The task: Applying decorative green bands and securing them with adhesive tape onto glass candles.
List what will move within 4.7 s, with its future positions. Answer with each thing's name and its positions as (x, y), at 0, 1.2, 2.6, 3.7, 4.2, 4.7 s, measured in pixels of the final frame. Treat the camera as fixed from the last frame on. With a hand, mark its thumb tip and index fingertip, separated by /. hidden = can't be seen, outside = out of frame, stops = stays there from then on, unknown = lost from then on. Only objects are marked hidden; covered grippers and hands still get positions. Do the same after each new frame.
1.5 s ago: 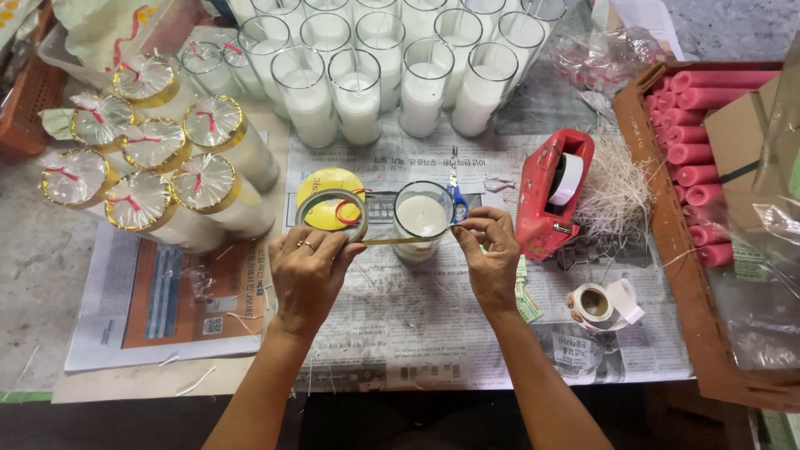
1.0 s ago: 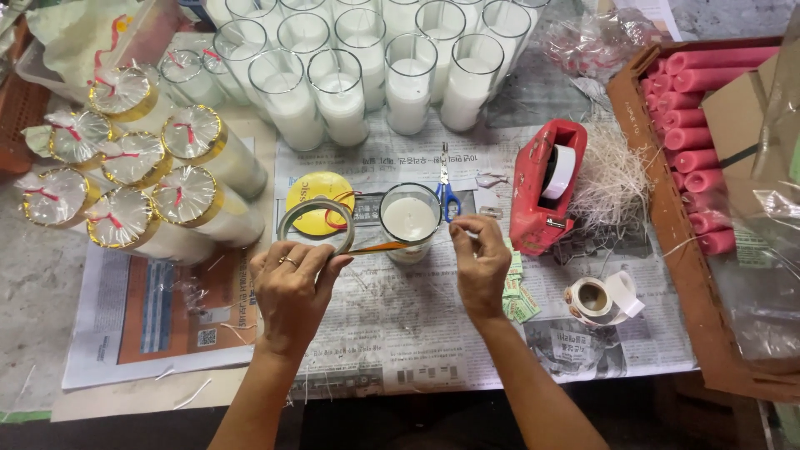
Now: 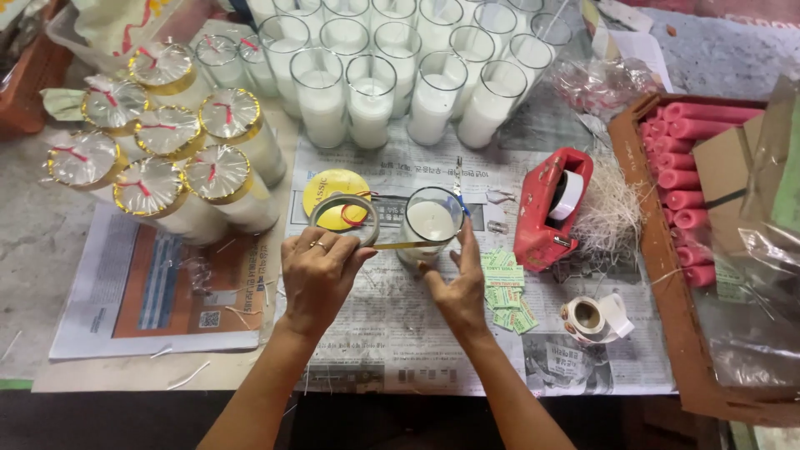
roll of gold tape: (344, 222) (384, 190) (357, 185) (389, 196) (366, 232) (363, 226)
left hand: (371, 248)/(355, 248) (406, 215)/(391, 208) (379, 215)/(357, 207) (407, 224)/(390, 217) (409, 250)/(388, 255) (403, 256)/(376, 255)
right hand: (428, 269)/(469, 217) (424, 263)/(446, 200) (406, 251)/(471, 214) (414, 280)/(467, 206) (424, 281)/(450, 193) (399, 257)/(457, 214)

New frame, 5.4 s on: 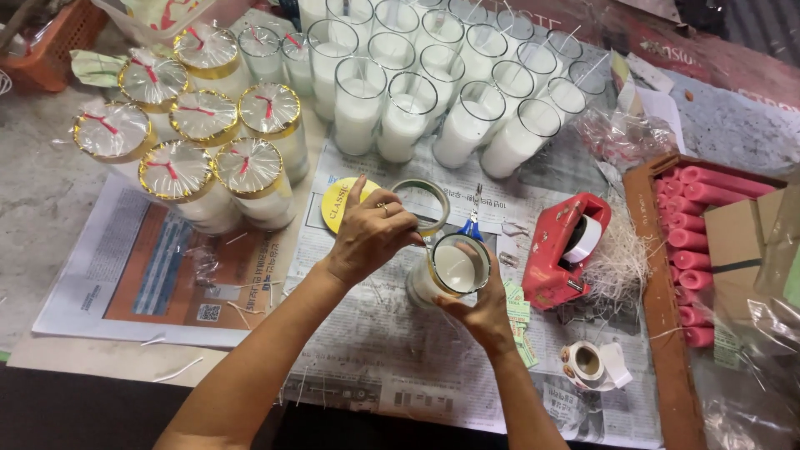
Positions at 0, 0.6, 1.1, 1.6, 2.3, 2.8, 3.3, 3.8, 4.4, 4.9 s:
white candle in clear glass: (450, 270) (446, 265) (447, 265) (443, 270) (448, 273) (444, 266) (430, 262) (430, 260) (431, 270) (433, 273)
roll of gold tape: (418, 207) (390, 237) (387, 242) (360, 182) (424, 196) (420, 201) (375, 230) (370, 237) (358, 191) (406, 196)
left hand: (428, 239)/(409, 227) (427, 270)/(407, 267) (422, 266)/(403, 268) (373, 218)/(354, 214) (427, 226)/(415, 217) (425, 230)/(411, 220) (407, 261)/(391, 259) (405, 263)/(386, 265) (364, 227)/(356, 217) (404, 228)/(401, 219)
right hand: (430, 298)/(472, 238) (460, 294)/(448, 231) (404, 286)/(481, 247) (413, 286)/(475, 250) (439, 310)/(458, 241) (437, 304)/(497, 243) (428, 310)/(448, 218) (391, 287)/(462, 236) (398, 291)/(455, 245) (415, 307)/(443, 241)

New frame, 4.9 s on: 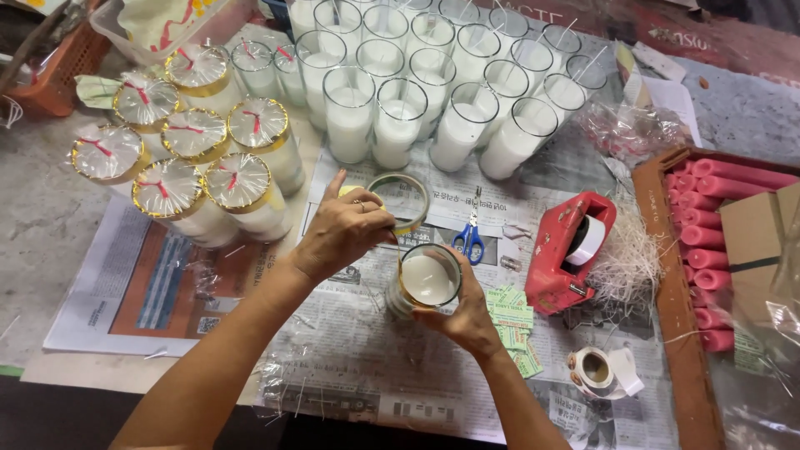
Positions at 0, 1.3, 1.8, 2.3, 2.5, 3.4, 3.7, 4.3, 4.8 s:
white candle in clear glass: (425, 281) (429, 259) (425, 260) (425, 268) (424, 270) (427, 268) (429, 260) stops
roll of gold tape: (396, 204) (371, 260) (361, 251) (371, 184) (394, 190) (403, 211) (372, 227) (367, 249) (357, 202)
left hand: (396, 236)/(392, 228) (410, 281)/(392, 279) (390, 285)/(362, 281) (377, 213)/(373, 207) (396, 217)/(394, 209) (403, 235)/(402, 222) (402, 261)/(392, 254) (405, 273)/(389, 270) (367, 238)/(361, 230)
right hand: (407, 317)/(434, 248) (422, 303)/(446, 212) (394, 283)/(447, 237) (401, 298)/(441, 241) (405, 304)/(436, 240) (406, 315)/(471, 262) (420, 306)/(456, 222) (402, 282)/(453, 228) (405, 286)/(454, 231)

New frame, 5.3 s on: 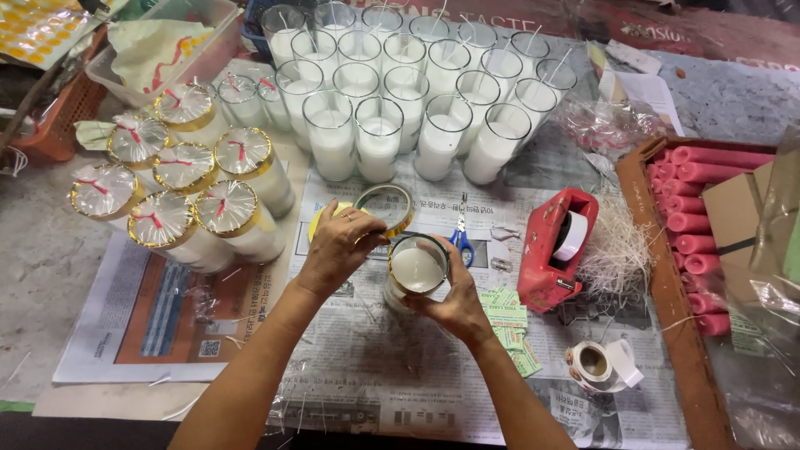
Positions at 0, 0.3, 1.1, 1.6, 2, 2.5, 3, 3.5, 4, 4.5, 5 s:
white candle in clear glass: (415, 271) (416, 272) (416, 276) (416, 276) (416, 276) (416, 276) (416, 276) (417, 276) (416, 260) (417, 252) (418, 254)
roll of gold tape: (382, 210) (383, 218) (377, 222) (372, 218) (375, 217) (373, 218) (312, 249) (306, 263) stops
blue-handled scissors: (460, 234) (460, 234) (480, 215) (447, 234) (413, 236) (410, 237) (469, 217) (454, 245) stops
left hand: (386, 238)/(385, 230) (388, 241)/(388, 233) (389, 243)/(386, 240) (372, 245)/(380, 244) (380, 242)/(385, 242) (380, 243)/(384, 243) (323, 270)/(327, 271) (428, 316)/(396, 245) (441, 289)/(399, 225) (441, 290)/(375, 214) (396, 313)/(334, 252)
right hand: (399, 304)/(428, 237) (414, 306)/(427, 235) (476, 226)/(484, 206) (459, 246)/(477, 235) (405, 254)/(430, 230) (409, 250)/(425, 231) (469, 227)/(475, 218) (462, 261)/(470, 254) (477, 266)/(477, 262) (571, 268)/(570, 273) (586, 279)/(585, 286)

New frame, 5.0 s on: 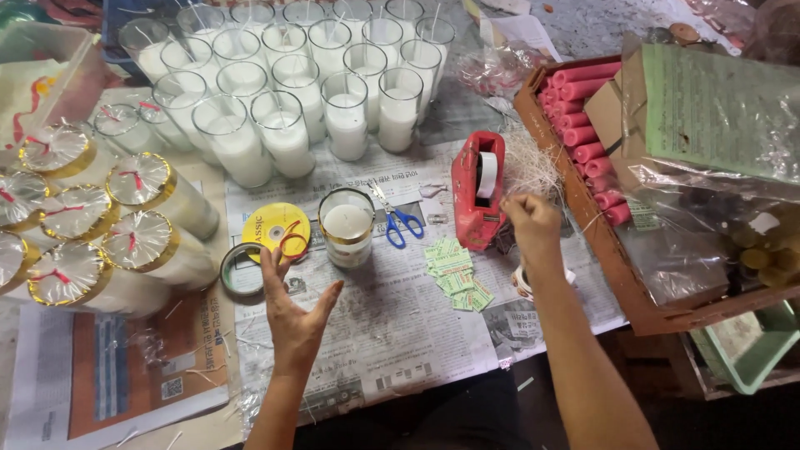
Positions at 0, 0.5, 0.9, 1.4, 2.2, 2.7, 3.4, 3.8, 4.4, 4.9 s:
left hand: (340, 284)/(262, 247) (343, 293)/(274, 254) (338, 298)/(291, 264) (410, 271)/(398, 259) (352, 257)/(352, 260) (326, 242)/(322, 241) (329, 233)/(324, 233) (324, 231)/(320, 230) (314, 226)/(311, 227) (333, 238)/(336, 232)
right hand: (503, 205)/(503, 211) (475, 241)/(475, 240) (475, 247)/(471, 242) (421, 260)/(426, 275) (387, 249)/(380, 247) (371, 239)/(375, 237) (366, 235)/(370, 232) (372, 230)/(380, 220) (383, 231)/(383, 227) (357, 242)/(351, 233)

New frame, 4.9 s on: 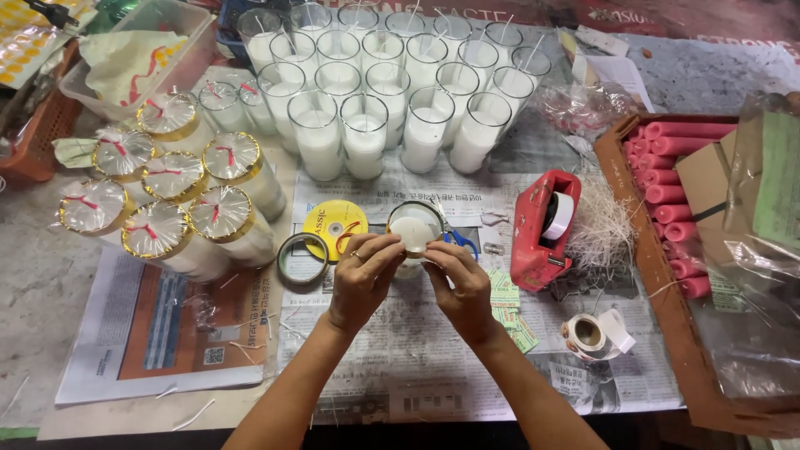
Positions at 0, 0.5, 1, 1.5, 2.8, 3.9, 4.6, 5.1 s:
left hand: (402, 252)/(407, 247) (410, 252)/(402, 254) (412, 259)/(400, 255) (433, 235)/(427, 230) (376, 274)/(368, 264) (413, 272)/(407, 263) (407, 272)/(406, 272) (400, 257)/(395, 256)
right hand: (423, 260)/(421, 251) (418, 255)/(420, 255) (432, 256)/(429, 239) (584, 249)/(585, 247) (536, 288)/(537, 287) (436, 263)/(436, 280) (440, 273)/(424, 268) (436, 257)/(439, 257)

